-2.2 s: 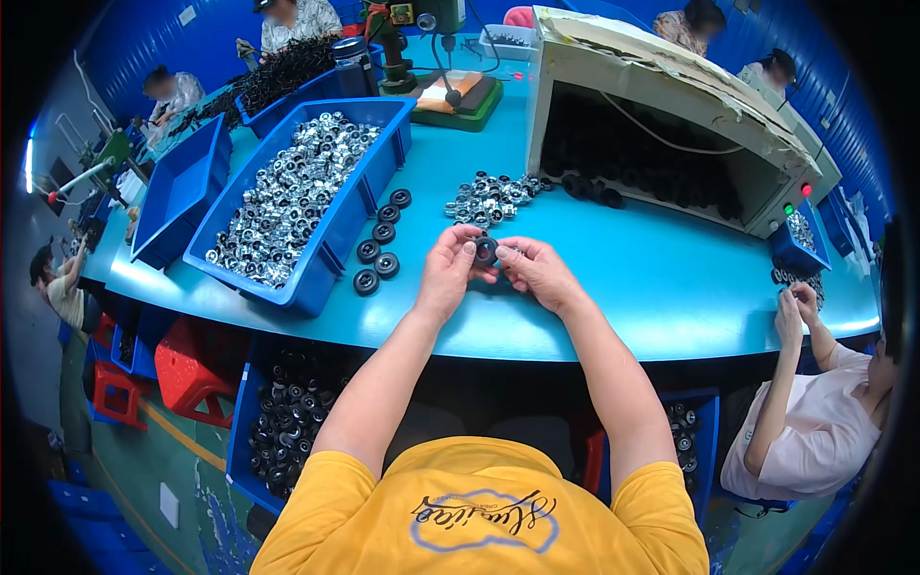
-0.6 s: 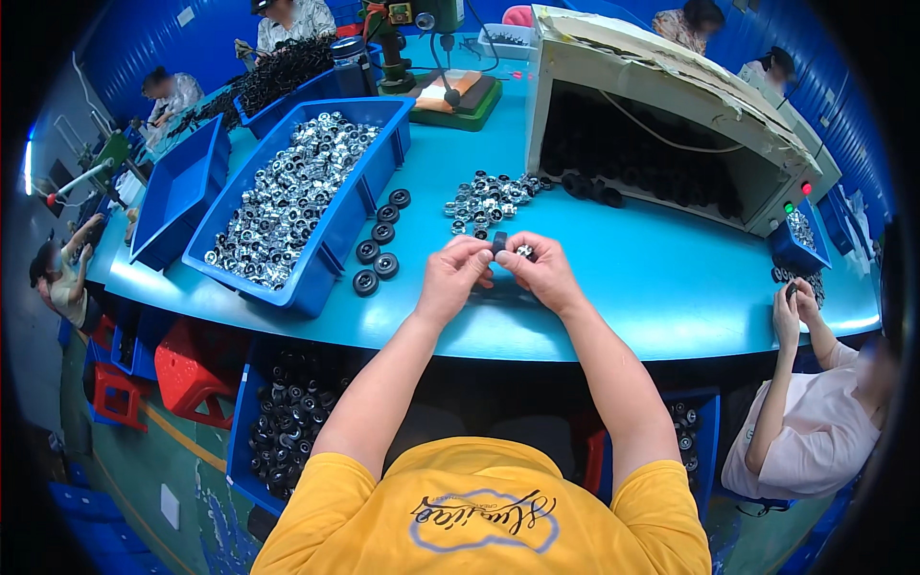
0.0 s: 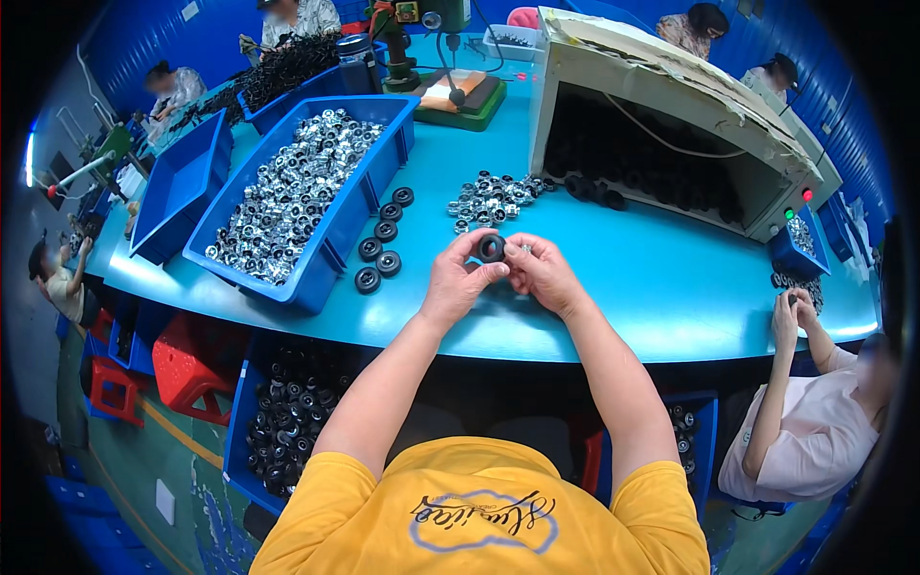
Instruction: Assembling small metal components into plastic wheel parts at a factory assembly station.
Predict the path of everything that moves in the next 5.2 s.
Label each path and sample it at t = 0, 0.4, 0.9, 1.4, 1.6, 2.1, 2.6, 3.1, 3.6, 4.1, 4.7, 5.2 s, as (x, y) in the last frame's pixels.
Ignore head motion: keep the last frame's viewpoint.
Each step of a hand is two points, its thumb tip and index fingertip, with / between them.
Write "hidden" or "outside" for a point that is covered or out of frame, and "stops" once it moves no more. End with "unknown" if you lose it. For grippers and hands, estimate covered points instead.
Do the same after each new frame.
black rubber tire: (492, 249) (496, 257) (487, 256) (488, 255) (487, 256) (487, 251) (489, 254) (494, 252) (500, 255) (503, 257) stops
chrome wheel hub: (523, 250) (518, 263) (521, 243) (501, 252) (500, 255) (494, 256) (490, 258) (494, 253) (499, 255) (503, 257) hidden hidden
left hand: (503, 267)/(493, 236) (497, 273)/(493, 243) (504, 275)/(488, 244) (503, 271)/(495, 240) (498, 273)/(494, 235) (499, 264)/(494, 231) (492, 256)/(498, 239) (493, 257)/(500, 238) stops
right hand: (507, 248)/(503, 252) (494, 271)/(497, 265) (521, 241)/(506, 230) (497, 268)/(501, 247) (494, 272)/(504, 253) (499, 265)/(499, 250) (494, 264)/(498, 248) (496, 259)/(505, 254) (500, 259)/(509, 255) (509, 256)/(510, 249) stops

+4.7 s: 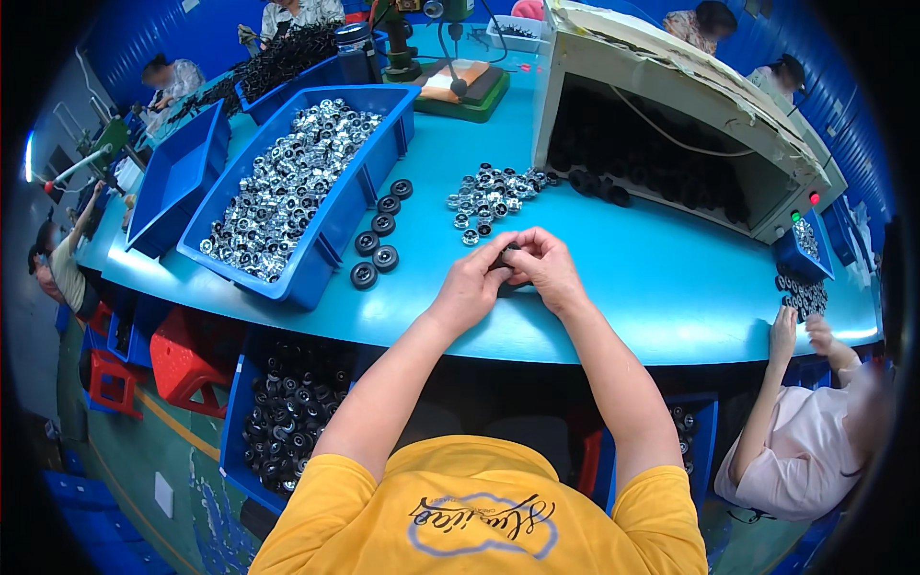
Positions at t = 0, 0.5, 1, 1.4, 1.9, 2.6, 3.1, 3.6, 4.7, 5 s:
black rubber tire: (506, 257) (509, 258) (500, 247) (497, 244) (490, 238) (420, 169) stops
chrome wheel hub: hidden hidden (500, 247) (497, 244) hidden hidden (420, 170) stops
black rubber tire: (618, 196) (618, 196) (618, 196) (618, 196) (618, 196) (618, 196) (632, 199) (543, 224) (521, 234) (523, 231)
left hand: (502, 269)/(514, 235) (503, 270)/(509, 235) (501, 260)/(502, 230) (504, 264)/(497, 227) (504, 252)/(493, 220) (420, 175)/(414, 167) (525, 255)/(530, 247) (527, 256)/(531, 233) (509, 246)/(510, 243) (508, 243)/(511, 235)
right hand: (507, 253)/(509, 245) (510, 252)/(509, 246) (516, 243)/(507, 233) (515, 240)/(508, 228) (521, 232)/(513, 229) (497, 251)/(493, 244) (619, 206)/(623, 195) (543, 232)/(545, 235) (517, 247)/(523, 246) (517, 247)/(523, 243)

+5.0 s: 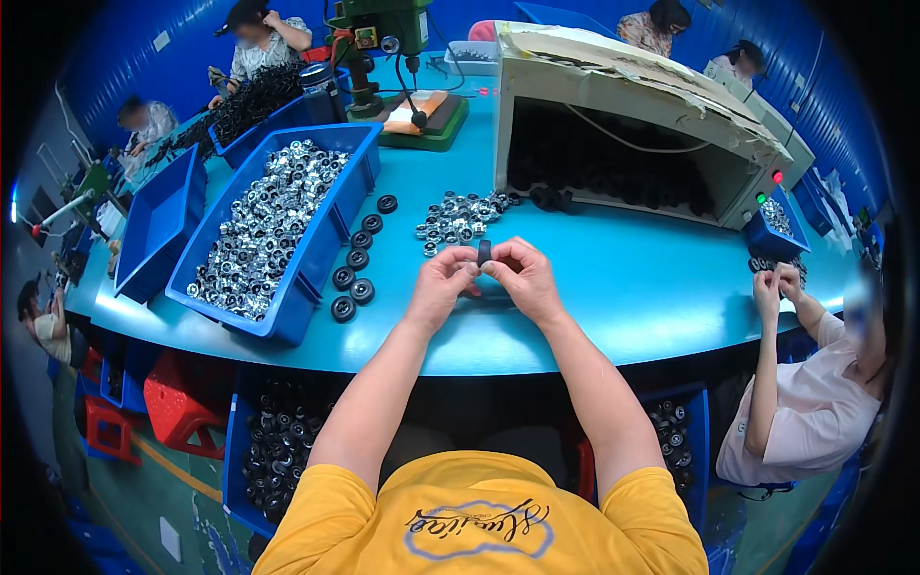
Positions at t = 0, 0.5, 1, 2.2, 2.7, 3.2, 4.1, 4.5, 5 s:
black rubber tire: (484, 253) (473, 254) (464, 252) (453, 257) (465, 252) (471, 252) stops
left hand: (475, 265)/(477, 257) (473, 263)/(472, 257) (458, 252)/(458, 256) (451, 247)/(460, 251) (463, 253)/(466, 243) (464, 255)/(468, 243) (467, 266)/(472, 239) stops
right hand: (482, 268)/(488, 263) (484, 270)/(484, 254) (480, 272)/(484, 266) (469, 259)/(470, 242) (468, 260)/(471, 240) (470, 255)/(474, 247) (477, 257)/(481, 252) stops

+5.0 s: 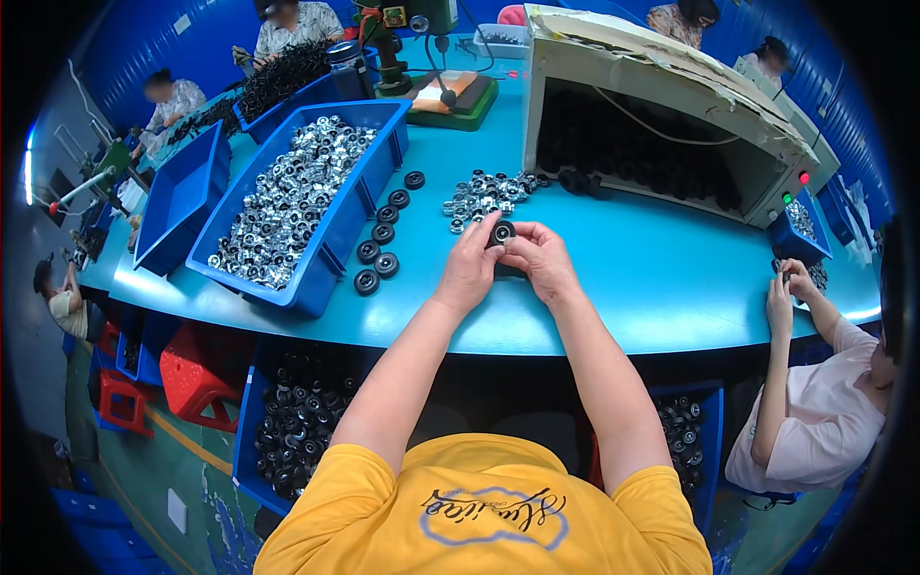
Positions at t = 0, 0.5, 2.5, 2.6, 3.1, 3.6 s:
left hand: (499, 249)/(502, 214) (503, 251)/(503, 218) (508, 250)/(499, 216) (501, 251)/(494, 218) (499, 255)/(497, 224) (462, 239)/(443, 217)

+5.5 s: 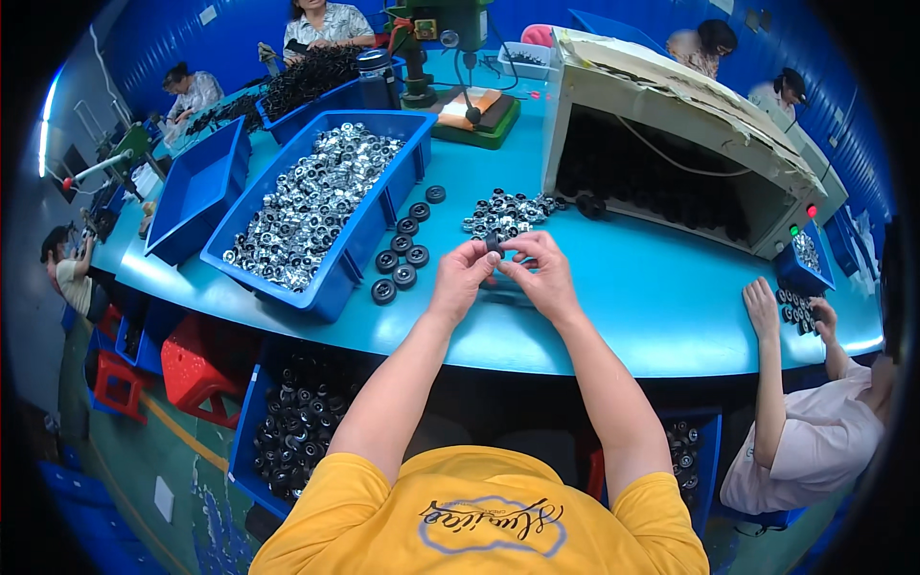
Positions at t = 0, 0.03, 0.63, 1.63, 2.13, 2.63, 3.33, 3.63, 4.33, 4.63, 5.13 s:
left hand: (494, 254)/(497, 251) (494, 255)/(498, 252) (491, 254)/(496, 258) (499, 261)/(503, 262) (505, 267)/(506, 272) (494, 257)/(498, 264) (495, 260)/(496, 264) (503, 267)/(498, 265) (505, 274)/(503, 270) (501, 267)/(500, 267) (507, 277)/(500, 272)
right hand: (504, 266)/(508, 246) (503, 268)/(507, 249) (500, 272)/(510, 269) (505, 272)/(511, 269) (516, 258)/(511, 266) (503, 266)/(504, 262) (499, 275)/(503, 269) (510, 265)/(506, 265) stops

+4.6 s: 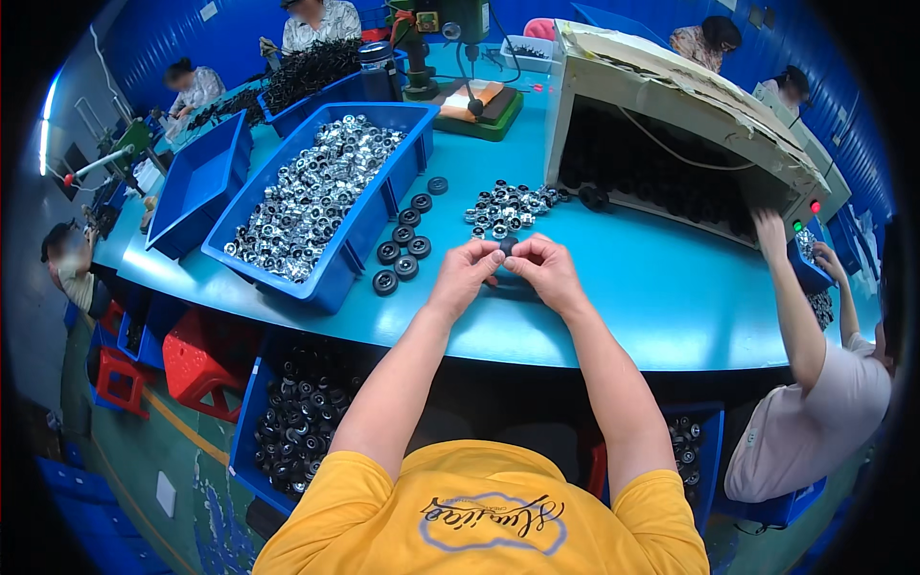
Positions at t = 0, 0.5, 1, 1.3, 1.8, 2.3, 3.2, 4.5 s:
black rubber tire: (506, 249) (510, 249) (460, 227) (465, 230) (486, 239) (494, 245) (500, 246) (507, 246)
chrome wheel hub: hidden hidden (485, 252) (483, 250) (508, 239) (504, 249) stops
left hand: (503, 257)/(503, 257) (509, 267)/(503, 262) (453, 228)/(465, 229) (446, 225)/(463, 227) (473, 232)/(485, 236) (487, 240)/(494, 243) (501, 251)/(501, 239) (504, 253)/(506, 233)
right hand: (505, 263)/(509, 260) (513, 254)/(514, 256) (501, 262)/(506, 253) (485, 264)/(487, 243) (504, 250)/(511, 234) (506, 258)/(510, 240) (503, 258)/(507, 240) (511, 252)/(513, 246)

